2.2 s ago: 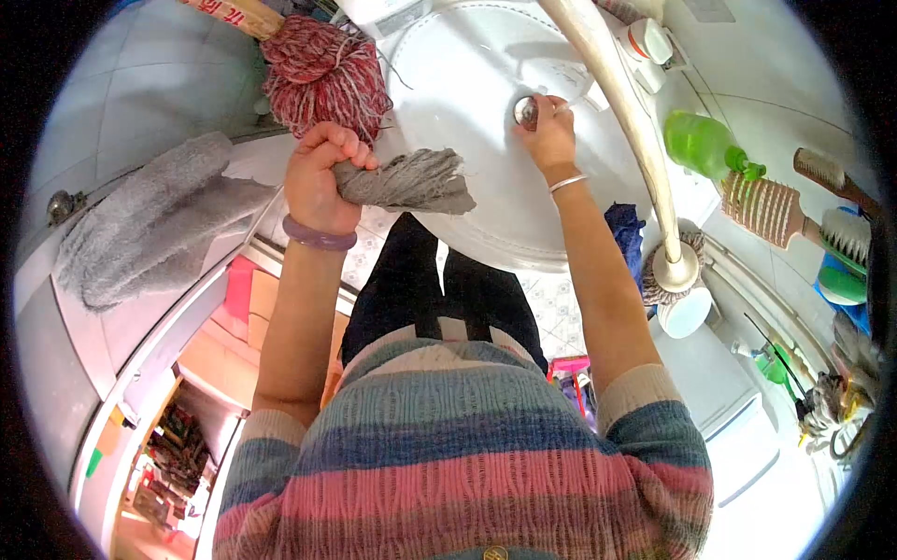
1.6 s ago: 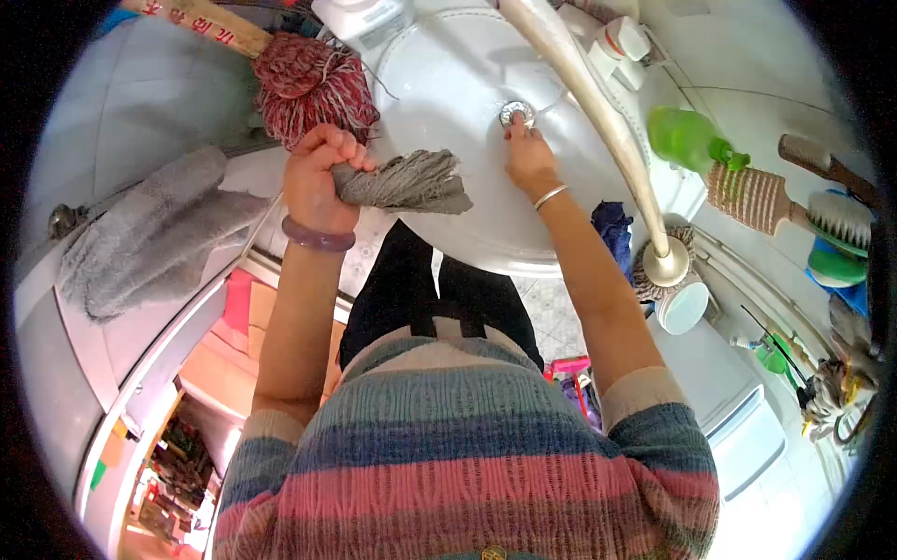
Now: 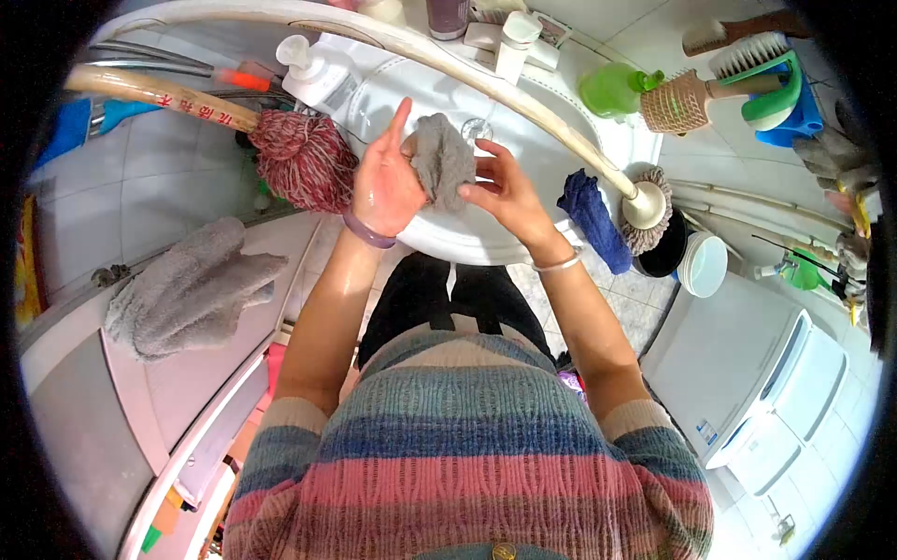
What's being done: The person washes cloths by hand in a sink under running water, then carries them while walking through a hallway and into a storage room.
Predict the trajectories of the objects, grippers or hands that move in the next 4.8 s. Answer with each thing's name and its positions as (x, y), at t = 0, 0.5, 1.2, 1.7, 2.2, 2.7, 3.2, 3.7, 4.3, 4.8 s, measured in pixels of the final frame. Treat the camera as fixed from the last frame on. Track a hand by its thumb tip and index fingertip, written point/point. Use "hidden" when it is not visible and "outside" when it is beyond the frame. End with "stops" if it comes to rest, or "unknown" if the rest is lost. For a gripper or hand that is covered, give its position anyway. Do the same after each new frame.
gray cloth: (442, 161) (445, 158) (473, 161) (466, 169) (457, 150) stops
dark blue cloth: (596, 218) (596, 218) (596, 218) (578, 202) (524, 202) (508, 162) (475, 176) (446, 149) (459, 156) (453, 167)
left hand: (389, 129)/(414, 106) (428, 168)/(424, 100) (378, 147)/(390, 103) (393, 137)/(411, 121) (530, 200)/(530, 176) (495, 199)/(492, 191) (466, 151)/(479, 160) (381, 112)/(402, 104) (446, 168)/(439, 105) (449, 146)/(447, 94)
right hand: (465, 187)/(465, 166) (471, 177)/(461, 164) (546, 171)/(544, 159) (589, 227)/(601, 196) (558, 224)/(560, 207) (516, 205)/(534, 188) (481, 223)/(474, 186) (528, 197)/(527, 175) (550, 197)/(553, 181) (530, 197)/(526, 180)

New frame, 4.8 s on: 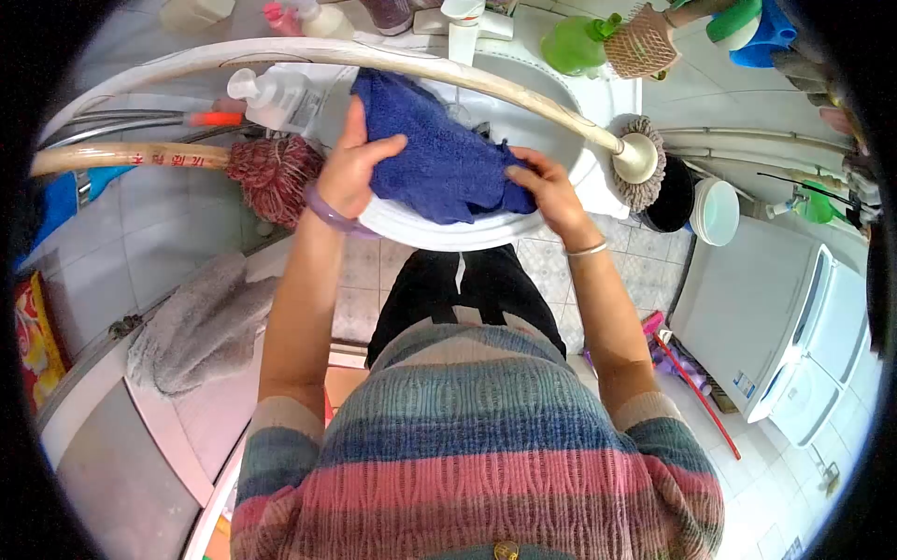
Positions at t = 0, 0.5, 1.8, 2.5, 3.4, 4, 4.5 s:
gray cloth: (460, 112) (460, 112) (441, 141) (432, 184) (442, 160) stops
dark blue cloth: (435, 157) (403, 133) (539, 149) (433, 122) (439, 93) (435, 109) (415, 101)
left hand: (405, 138)/(395, 88) (394, 131)/(406, 82) (453, 165)/(449, 145) (458, 192)/(460, 190) (407, 89)/(437, 106) (394, 105)/(395, 100) (403, 96)/(421, 91)
right hand: (509, 172)/(503, 155) (430, 176)/(434, 130) (578, 179)/(574, 159) (461, 135)/(464, 113) (436, 119)/(441, 116) (465, 118)/(470, 98) (412, 111)/(415, 95)

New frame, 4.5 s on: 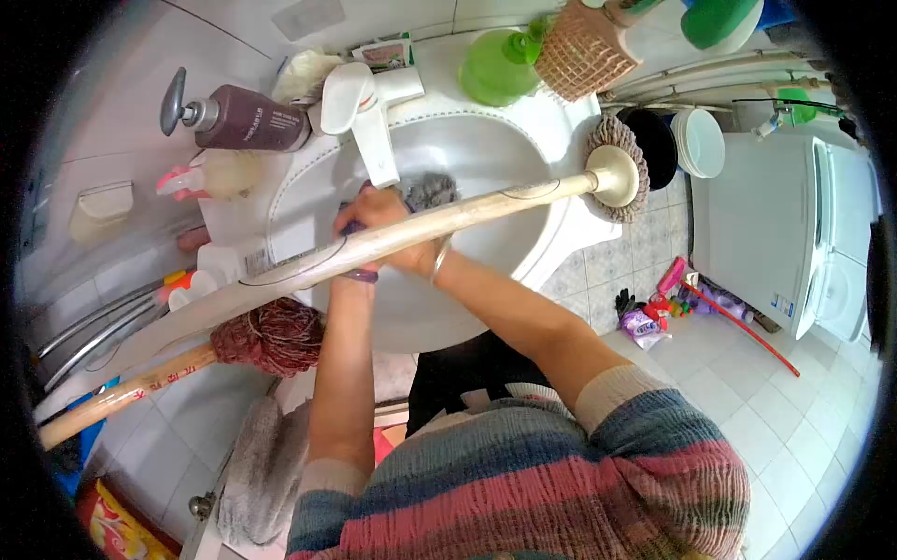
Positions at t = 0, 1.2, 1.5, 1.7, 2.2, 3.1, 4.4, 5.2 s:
gray cloth: (429, 195) (429, 195) (429, 195) (429, 195) (425, 222) (414, 234) (432, 271) (439, 254)
dark blue cloth: (353, 221) (381, 193) (353, 249) (353, 258) (451, 164) (362, 237) (390, 271) (388, 215)
left hand: (342, 205)/(356, 189) (357, 209)/(381, 211) (333, 213)/(362, 199) (337, 218)/(363, 204) (408, 227)/(406, 208) (308, 223)/(314, 214) (438, 257)/(440, 230) (426, 270)/(430, 253)
right hand: (355, 236)/(350, 217) (396, 215)/(393, 196) (351, 264)/(348, 235) (347, 238)/(349, 222) (460, 182)/(461, 166) (470, 185)/(466, 163) (409, 288)/(395, 244) (417, 199)/(399, 176)

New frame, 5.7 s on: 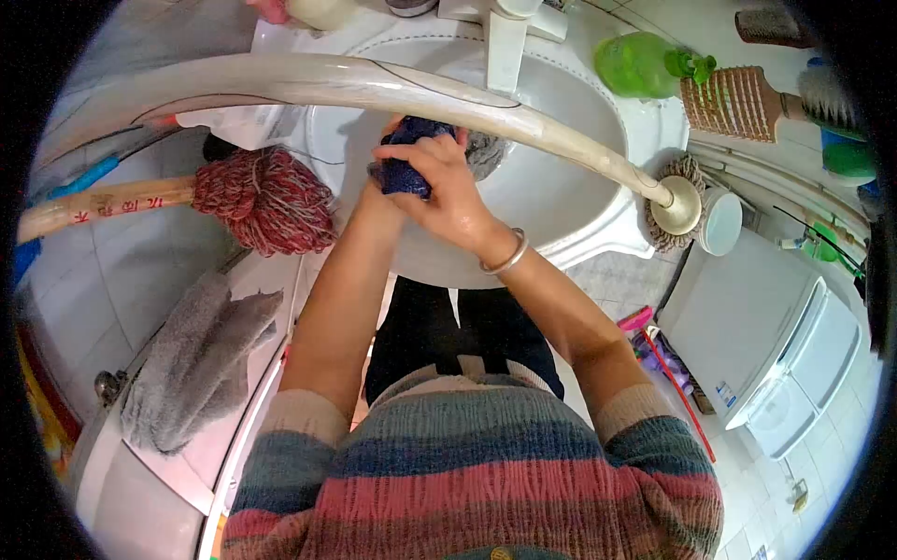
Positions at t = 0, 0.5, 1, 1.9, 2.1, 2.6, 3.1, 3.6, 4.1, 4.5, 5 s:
dark blue cloth: (411, 157) (457, 127) (413, 145) (477, 139) (464, 155) (425, 152) (474, 154) (465, 166) (509, 216) (558, 264) (559, 308)
left hand: (400, 105)/(447, 101) (404, 98)/(415, 102) (401, 99)/(434, 92) (492, 136)/(480, 107) (487, 141)/(480, 130) (412, 104)/(420, 120) (439, 149)/(432, 118) (428, 126)/(450, 125) (426, 197)/(424, 186) (351, 237)/(360, 214) (398, 319)/(392, 277)
right hand: (401, 195)/(387, 158) (484, 93)/(491, 85) (400, 143)/(415, 116) (488, 104)/(463, 105) (471, 121)/(450, 118) (444, 123)/(445, 125) (511, 159)/(506, 134) (497, 222)/(522, 156) (582, 252)/(597, 218) (707, 258)/(713, 240) (713, 286)/(692, 278)

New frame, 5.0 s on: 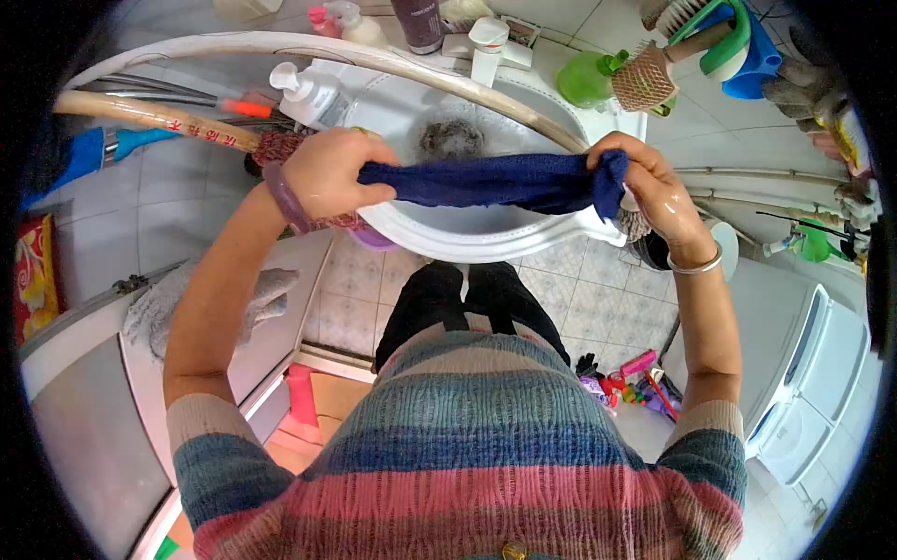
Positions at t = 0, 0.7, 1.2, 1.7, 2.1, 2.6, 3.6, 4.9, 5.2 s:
gray cloth: (451, 140) (451, 140) (451, 140) (451, 140) (451, 140) (454, 151) (462, 182) (451, 119) (451, 119)
dark blue cloth: (493, 182) (467, 144) (459, 133) (503, 164) (456, 182) (507, 178) (448, 128) (432, 133) (425, 131)
left hand: (388, 193)/(389, 172) (306, 103)/(316, 88) (455, 52)/(462, 38) (438, 159)/(437, 141) (463, 203)/(478, 160) (470, 177)/(475, 160) (473, 189)/(472, 187) (408, 112)/(439, 109) (415, 130)/(432, 123)
right hand: (617, 167)/(594, 161) (673, 171)/(639, 137) (497, 116)/(455, 67) (601, 213)/(572, 160) (483, 197)/(469, 135) (518, 202)/(520, 166) (471, 128)/(468, 109) (448, 132)/(442, 115) (420, 137)/(424, 119)

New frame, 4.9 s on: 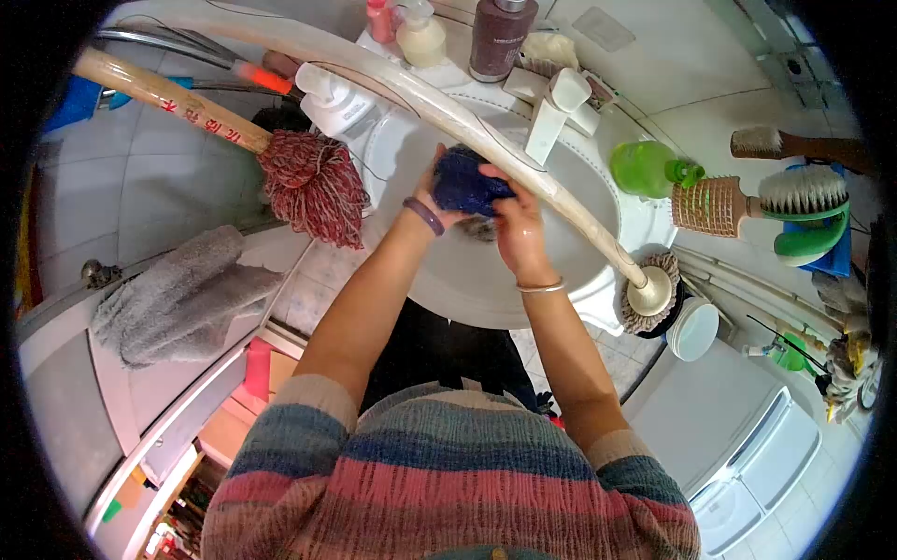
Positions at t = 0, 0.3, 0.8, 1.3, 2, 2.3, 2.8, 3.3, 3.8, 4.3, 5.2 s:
dark blue cloth: (468, 182) (460, 173) (473, 174) (450, 148) (475, 179) (488, 196) (475, 254) (490, 219) (485, 223) (475, 216) (471, 228)
left hand: (446, 144)/(481, 150) (447, 162)/(467, 161) (462, 169)/(451, 147) (488, 180)/(482, 163) (485, 195)/(483, 178) (479, 180)/(475, 184) (475, 190)/(488, 202) (462, 206)/(490, 215) (485, 238)/(493, 233) (479, 213)/(498, 222) (475, 217)/(494, 233)
right hand: (490, 196)/(487, 171) (455, 186)/(465, 165) (518, 176)/(526, 164) (509, 190)/(511, 176) (512, 191)/(518, 179) (500, 197)/(502, 178) (482, 279)/(468, 252) (509, 186)/(494, 178) (491, 188)/(489, 170) (519, 187)/(506, 162) (503, 184)/(480, 155)

